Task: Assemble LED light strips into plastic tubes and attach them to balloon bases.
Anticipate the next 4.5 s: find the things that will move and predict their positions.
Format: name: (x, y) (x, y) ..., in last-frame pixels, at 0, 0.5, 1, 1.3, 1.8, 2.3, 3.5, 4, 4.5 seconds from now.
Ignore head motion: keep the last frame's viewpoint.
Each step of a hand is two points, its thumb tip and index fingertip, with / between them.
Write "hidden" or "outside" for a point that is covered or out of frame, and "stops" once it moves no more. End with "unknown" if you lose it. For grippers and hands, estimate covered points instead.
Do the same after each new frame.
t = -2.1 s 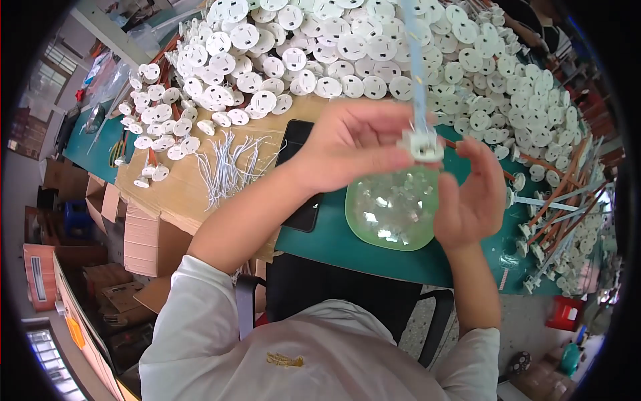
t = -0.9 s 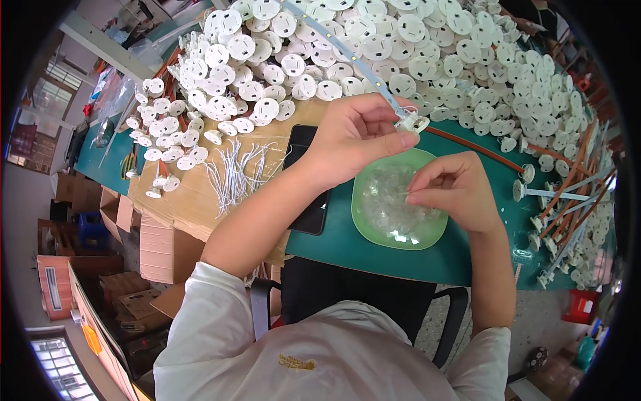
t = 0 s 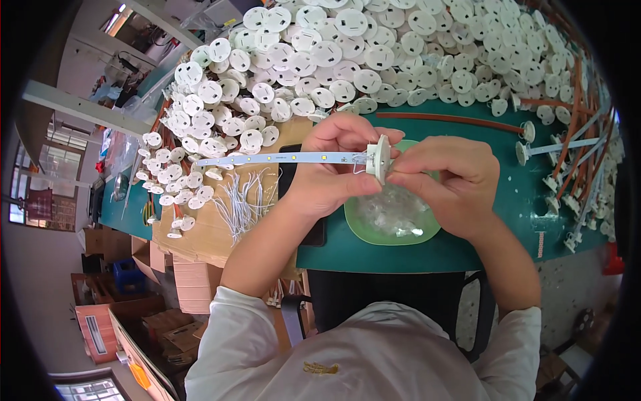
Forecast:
LED strip with round white base: (298, 157) (302, 157) (289, 154) (204, 137) (139, 138) hidden hidden hidden hidden
LED strip with round white base: (561, 146) (561, 146) (561, 146) (561, 146) (561, 146) (561, 146) hidden (359, 65) (345, 64)
LED strip with round white base: (456, 119) (456, 119) (456, 119) (456, 119) (456, 119) (456, 119) (468, 171) (479, 187) (492, 208)
left hand: (373, 191)/(367, 134) (380, 188)/(370, 133) (379, 168)/(364, 126) (331, 119)/(308, 85) (141, 163)/(140, 169) (285, 99)/(263, 78) (390, 152)/(396, 145) (389, 180)/(407, 170) (383, 168)/(397, 139)
right hand: (399, 176)/(401, 168) (403, 168)/(404, 163) (397, 157)/(398, 151) (422, 123)/(429, 91) (414, 131)/(412, 124) (511, 101)/(509, 95) unknown

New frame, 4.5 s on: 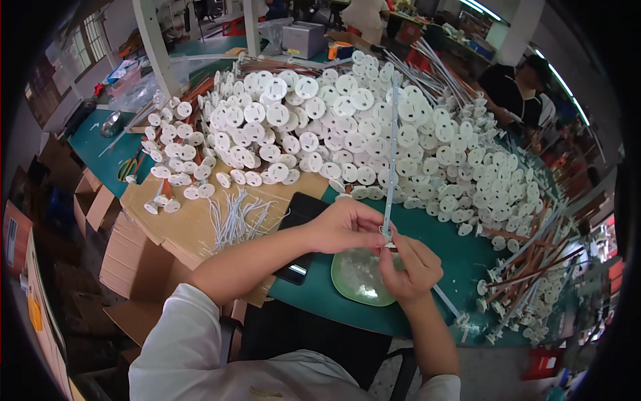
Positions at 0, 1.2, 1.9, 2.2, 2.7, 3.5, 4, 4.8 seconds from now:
LED strip with round white base: (392, 165) (364, 144) (325, 200) (329, 205) (338, 204) (325, 193) (328, 198) (326, 152)
left hand: (377, 246)/(394, 230) (377, 216)/(387, 192) (375, 251)/(391, 215) (376, 257)/(395, 224) (379, 249)/(393, 220) (380, 251)/(395, 221) (382, 246)/(397, 219) (392, 244)/(404, 221)
right hand: (385, 247)/(396, 233) (368, 270)/(364, 259) (400, 249)/(402, 246) (395, 253)/(396, 249) (396, 250)/(398, 244) (394, 248)/(398, 247) (399, 245)/(400, 242) (399, 242)/(403, 240)

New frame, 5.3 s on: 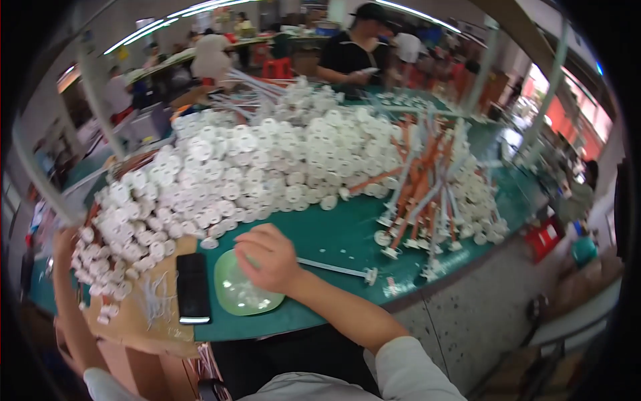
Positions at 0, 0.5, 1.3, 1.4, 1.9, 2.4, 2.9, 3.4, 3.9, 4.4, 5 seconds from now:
LED strip with round white base: (325, 267) (325, 267) (311, 264) (305, 256) (240, 168) (230, 184) (211, 181) (184, 190) (178, 203) (163, 236) (176, 251)
left hand: (73, 226)/(76, 232) (71, 219)/(59, 213) (247, 253)/(241, 261) (244, 256)/(238, 264) (256, 276)/(264, 255) (238, 248)/(248, 239) (246, 248)/(251, 235) (222, 233)/(218, 203) (235, 240)/(229, 208) (236, 245)/(230, 217) (239, 269)/(236, 237)
right hand: (242, 252)/(243, 249) (239, 259)/(239, 255) (355, 268)/(358, 259) (364, 274)/(367, 266) (253, 251)/(257, 246) (245, 251)/(240, 244) (256, 247)/(246, 241) (262, 233)/(258, 228) (250, 279)/(242, 270) (250, 268)/(247, 262) (250, 255)/(248, 249)

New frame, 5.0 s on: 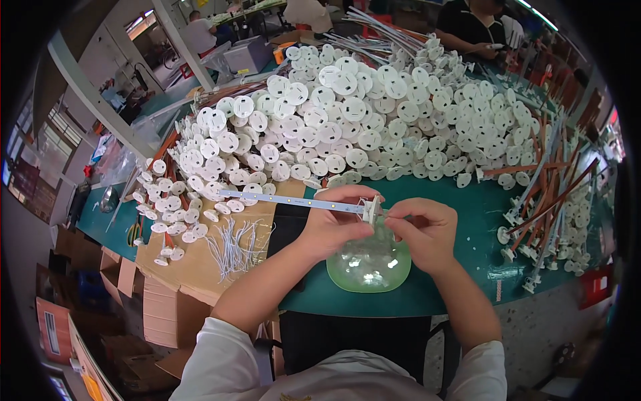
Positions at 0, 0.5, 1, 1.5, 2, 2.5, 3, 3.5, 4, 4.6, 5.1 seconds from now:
LED strip with round white base: (298, 202) (302, 206) (298, 197) (294, 200) (291, 187) (146, 119) (150, 163) hidden hidden hidden hidden
LED strip with round white base: hidden hidden hidden hidden hidden hidden hidden hidden (543, 172) (389, 132) (370, 125)
left hand: (371, 236)/(375, 197) (370, 232)/(372, 193) (365, 247)/(370, 206) (369, 238)/(369, 201) (365, 233)/(365, 198) (238, 154)/(231, 144) (137, 181)/(133, 193) (297, 166)/(290, 165) (370, 219)/(369, 218) (372, 240)/(395, 222) (376, 220)/(393, 202)
right hand: (388, 223)/(391, 215) (387, 225)/(387, 218) (385, 232)/(383, 225) (387, 222)/(386, 220) (379, 226)/(381, 222) (398, 193)/(399, 189) (379, 228)/(380, 226) (380, 215)/(379, 215) (525, 206)/(528, 208) (417, 162)/(414, 151) (387, 227)/(386, 221)

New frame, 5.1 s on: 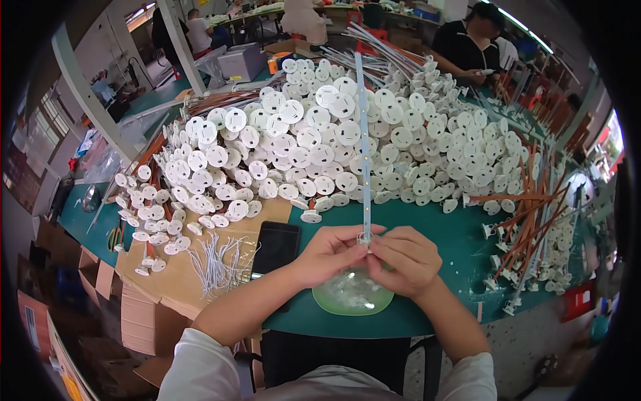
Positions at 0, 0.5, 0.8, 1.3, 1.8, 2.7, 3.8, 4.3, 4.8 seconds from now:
LED strip with round white base: (365, 150) (365, 157) (373, 175) (313, 181) (309, 177) (286, 231) (297, 233) (279, 216) hidden
left hand: (365, 247)/(382, 228) (367, 257)/(380, 237) (370, 258)/(388, 228) (361, 223)/(354, 201) (364, 224)/(355, 204) (359, 263)/(368, 226) (359, 281)/(366, 235) (349, 255)/(354, 219) (177, 157)/(177, 152)
right hand: (375, 254)/(376, 249) (374, 256)/(377, 252) (385, 244)/(383, 242) (348, 301)/(339, 292) (350, 292)/(343, 287) (383, 252)/(383, 247) (376, 260)/(379, 257) (381, 245)/(383, 244) (386, 235)/(388, 233)

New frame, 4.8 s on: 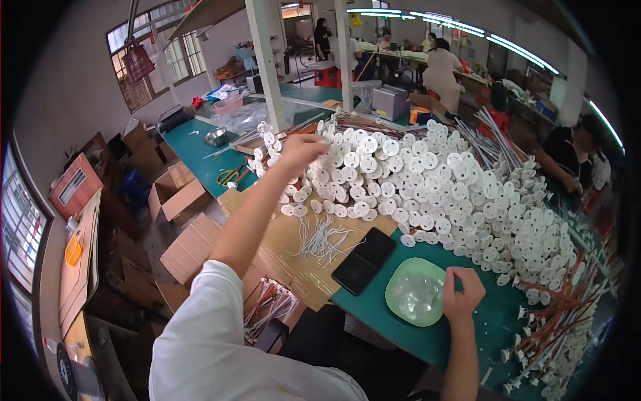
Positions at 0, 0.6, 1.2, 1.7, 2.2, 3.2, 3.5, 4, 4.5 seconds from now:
left hand: (327, 148)/(326, 145) (318, 131)/(304, 105) (288, 177)/(280, 165) (225, 171)/(223, 162) (243, 167)/(241, 163) (294, 125)/(297, 121) (329, 107)/(327, 96) (447, 269)/(451, 262) (437, 261)/(437, 258)
right hand: (451, 272)/(453, 270) (453, 280)/(451, 282) (450, 283)/(448, 285) (455, 283)/(453, 288) (458, 283)/(455, 289) (444, 286)/(442, 287) (445, 285)/(444, 286) (511, 354)/(505, 357) (528, 376)/(530, 380)

